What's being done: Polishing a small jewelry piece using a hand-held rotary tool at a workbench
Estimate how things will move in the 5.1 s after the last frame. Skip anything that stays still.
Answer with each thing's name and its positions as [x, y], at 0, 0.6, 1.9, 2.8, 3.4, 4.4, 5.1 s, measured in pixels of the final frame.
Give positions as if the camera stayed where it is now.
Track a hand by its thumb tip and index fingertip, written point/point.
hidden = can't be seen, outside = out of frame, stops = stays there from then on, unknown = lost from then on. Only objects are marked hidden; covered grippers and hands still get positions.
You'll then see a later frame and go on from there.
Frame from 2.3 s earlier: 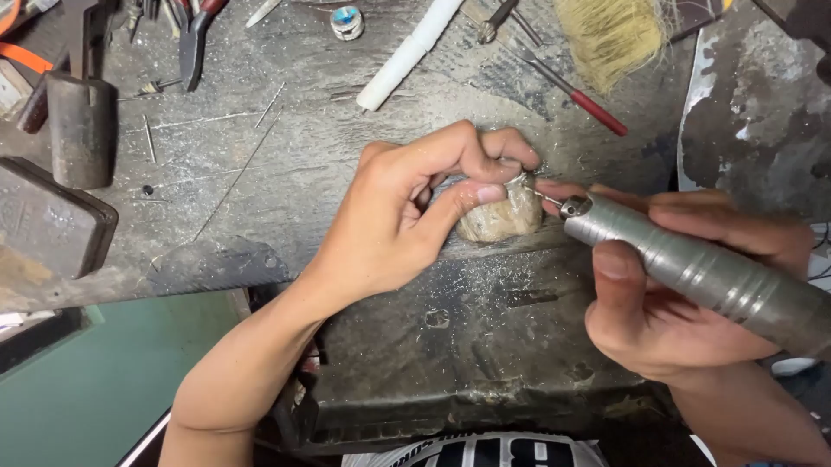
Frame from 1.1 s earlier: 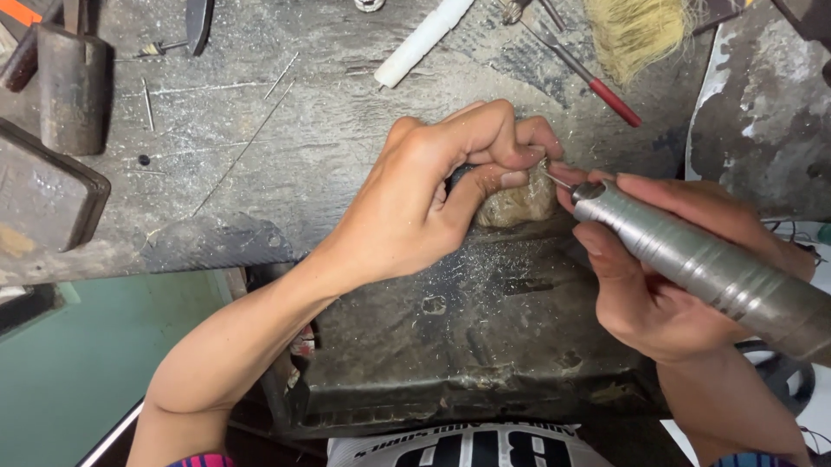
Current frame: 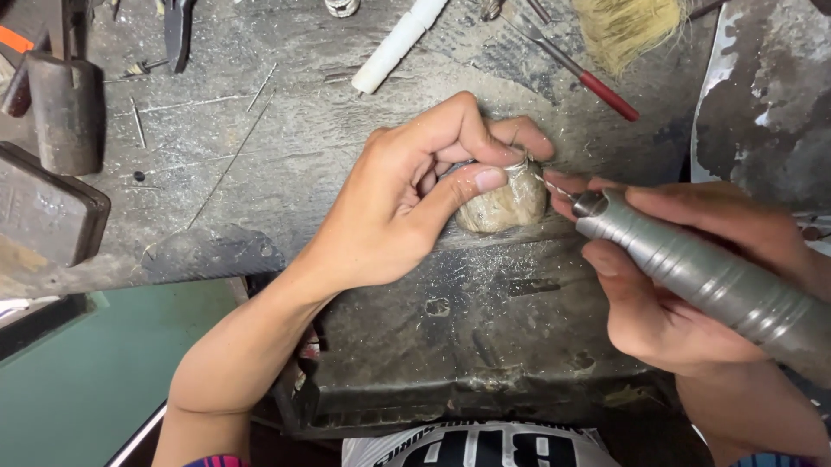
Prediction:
silver rotary tool handpiece: [701, 275] [683, 300] [725, 263] [712, 241] [715, 241] [725, 222] [738, 210]
plain silver ring: [518, 165] [520, 173] [517, 165] [510, 158] [509, 163] [504, 139] [501, 128]
left hand: [501, 171]/[491, 178] [503, 171]/[486, 188] [505, 175]/[495, 173] [507, 181]/[481, 160] [510, 178]/[521, 154] [491, 155]/[503, 109] [478, 137]/[505, 92]
right hand: [584, 243]/[620, 192] [567, 268]/[553, 216] [603, 224]/[663, 173] [608, 218]/[641, 168] [610, 221]/[646, 165] [642, 210]/[670, 150] [672, 211]/[668, 142]

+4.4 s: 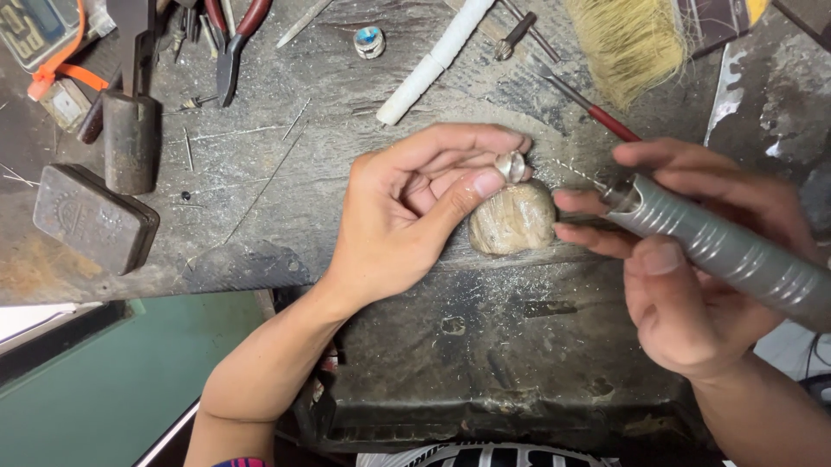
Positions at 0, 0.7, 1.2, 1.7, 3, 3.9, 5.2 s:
silver rotary tool handpiece: [725, 249] [738, 238] [744, 236] [735, 257] [695, 300] [710, 284] [706, 288]
plain silver ring: [512, 167] [508, 156] [514, 166] [520, 180] [529, 195] [488, 164] [471, 166]
white wax candle stick: [438, 58] [438, 58] [438, 58] [438, 58] [438, 58] [438, 58] [452, 37]
left hand: [499, 181]/[511, 140] [486, 165]/[512, 125] [504, 188]/[510, 135] [510, 201]/[525, 147] [503, 204]/[501, 212] [484, 183]/[481, 153] [403, 130]/[387, 111]
right hand: [645, 235]/[672, 179] [673, 237]/[671, 172] [669, 226]/[686, 172] [647, 240]/[711, 193] [585, 259]/[639, 215] [624, 259]/[680, 206] [624, 263]/[688, 216]

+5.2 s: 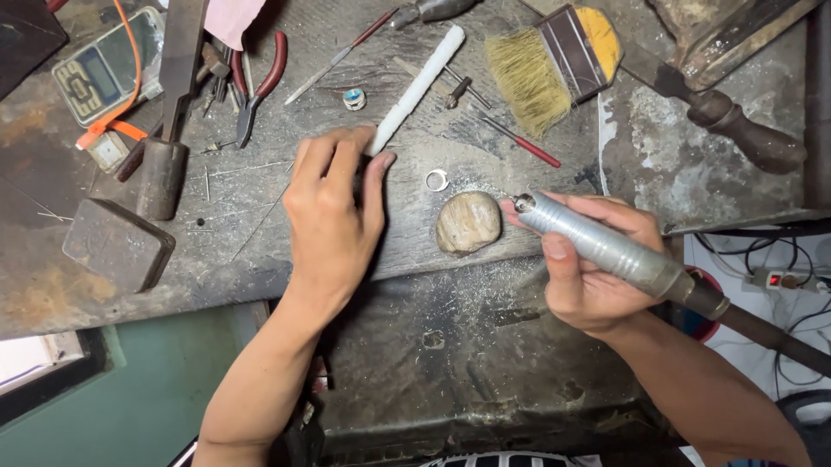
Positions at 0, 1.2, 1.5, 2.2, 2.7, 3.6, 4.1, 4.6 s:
silver rotary tool handpiece: [602, 246] [590, 256] [610, 247] [627, 239] [657, 233] [622, 224] stops
plain silver ring: [436, 180] [436, 180] [436, 180] [436, 180] [496, 154] [454, 182] stops
white wax candle stick: [415, 91] [506, 161] [415, 101] [409, 94] stops
left hand: [384, 152]/[373, 140] [436, 212]/[447, 193] [366, 148]/[367, 130] [445, 177]/[469, 167] [515, 180]/[499, 144] [470, 191]/[451, 141] [466, 194]/[453, 148] [466, 191]/[471, 174]
right hand: [547, 235]/[584, 199] [535, 257]/[566, 213] [555, 242]/[577, 196] [570, 228]/[609, 190] [604, 215]/[641, 186] [574, 210]/[609, 184] [568, 212]/[599, 180] [566, 217]/[597, 186]

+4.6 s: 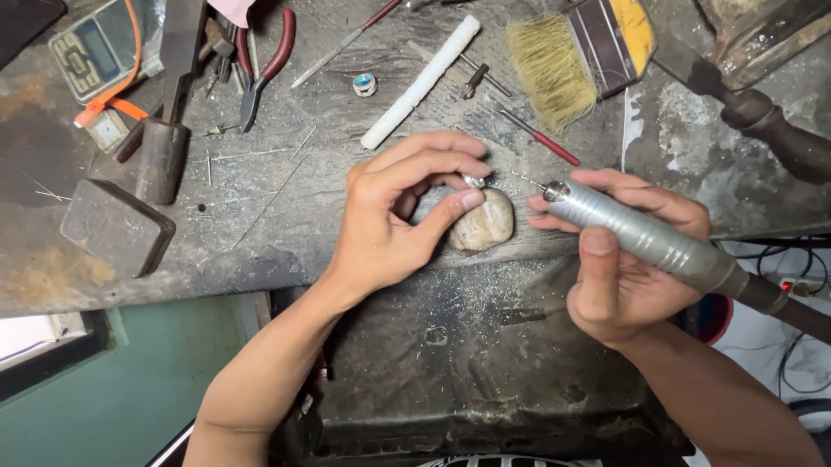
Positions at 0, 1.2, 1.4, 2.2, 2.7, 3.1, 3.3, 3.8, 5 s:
silver rotary tool handpiece: [644, 239] [623, 262] [624, 268] [620, 271] [615, 270] [627, 263] [625, 263] [646, 244] [634, 238]
plain silver ring: [474, 182] [493, 189] [492, 193] [490, 197] [489, 195] [477, 192] [477, 187] [488, 190] [487, 190]
left hand: [481, 190]/[487, 172] [481, 196]/[486, 198] [480, 196]/[476, 210] [481, 200]/[478, 203] [476, 199]/[471, 208] [485, 206]/[475, 181] [483, 202]/[470, 194] [478, 202]/[484, 190] [478, 195]/[452, 205]
right hand: [589, 224]/[624, 191] [566, 253]/[596, 218] [561, 261]/[592, 225] [559, 260]/[604, 226] [560, 259]/[606, 227] [570, 250]/[615, 219] [571, 251]/[615, 217] [593, 226]/[620, 199] [587, 224]/[617, 205]

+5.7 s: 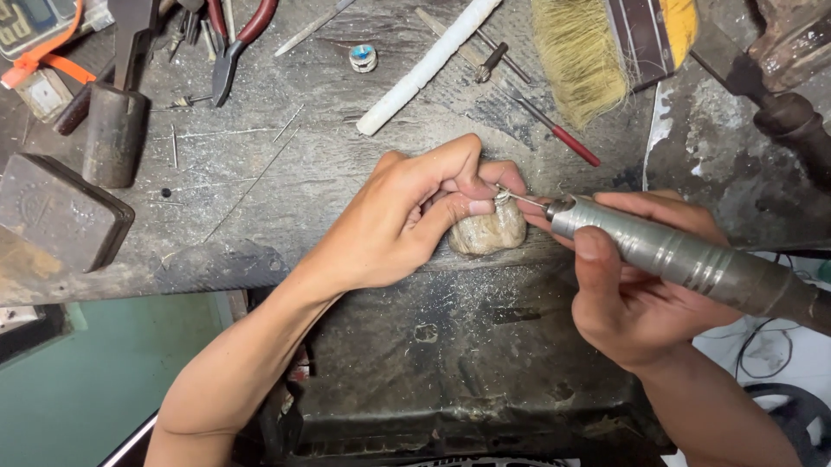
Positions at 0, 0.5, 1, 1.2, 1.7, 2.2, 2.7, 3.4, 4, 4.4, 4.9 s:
silver rotary tool handpiece: [665, 254] [662, 259] [658, 263] [658, 263] [659, 260] [659, 257] [665, 260] [658, 261] [668, 249] [679, 261] [680, 269]
left hand: [490, 193]/[463, 207] [493, 194]/[458, 207] [494, 194]/[459, 208] [493, 197]/[459, 208] [494, 197]/[460, 204] [495, 196]/[460, 206] [491, 189]/[465, 204] [489, 194]/[456, 202] [491, 194]/[461, 207] [490, 193]/[466, 203] [489, 191]/[477, 192]
right hand: [590, 234]/[619, 199] [578, 237]/[617, 202] [571, 239]/[606, 203] [566, 241]/[607, 202] [566, 237]/[606, 198] [563, 235]/[601, 195] [577, 242]/[613, 206] [558, 239]/[593, 196] [553, 228]/[583, 191] [579, 241]/[611, 205] [596, 252]/[632, 206]

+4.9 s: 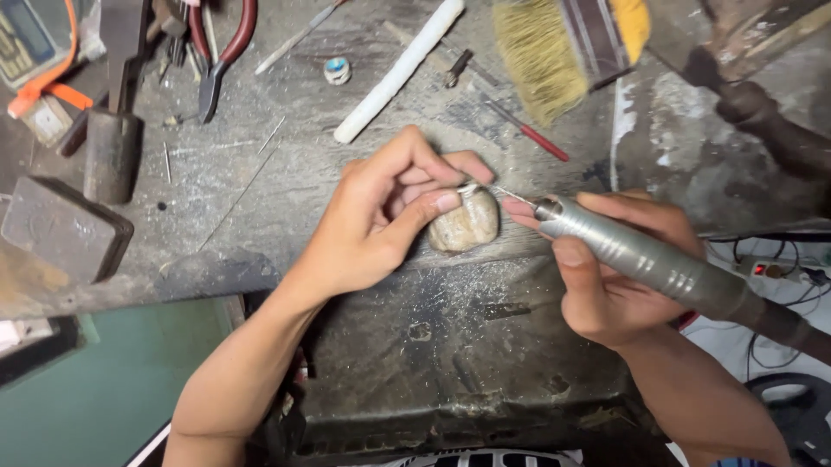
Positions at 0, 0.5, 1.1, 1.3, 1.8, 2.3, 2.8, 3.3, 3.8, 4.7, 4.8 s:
silver rotary tool handpiece: [644, 257] [633, 256] [617, 268] [625, 274] [623, 285] [668, 255] [687, 228] [641, 239] [638, 242] [626, 257] [626, 258]
plain silver ring: [467, 189] [437, 157] [437, 157] [437, 157] [437, 157] [437, 157] [471, 189] [479, 191] stops
white wax candle stick: [401, 70] [401, 70] [484, 110] [501, 128] [518, 152] [398, 62] [387, 73] stops
left hand: [456, 191]/[444, 193] [425, 148]/[421, 145] [421, 180]/[432, 159] [443, 202]/[459, 182] [456, 216]/[471, 198] [367, 127]/[362, 97] [461, 200]/[483, 165] [470, 205]/[485, 188] [468, 198]/[480, 190] [469, 204]/[477, 203] [469, 202]/[466, 213]
right hand: [565, 244]/[599, 199] [554, 243]/[582, 205] [547, 253]/[569, 215] [552, 259]/[575, 215] [544, 266]/[567, 219] [598, 234]/[634, 193] [630, 223]/[677, 193] [585, 231]/[618, 196] [569, 228]/[611, 195] [561, 246]/[608, 216] [559, 246]/[609, 216]

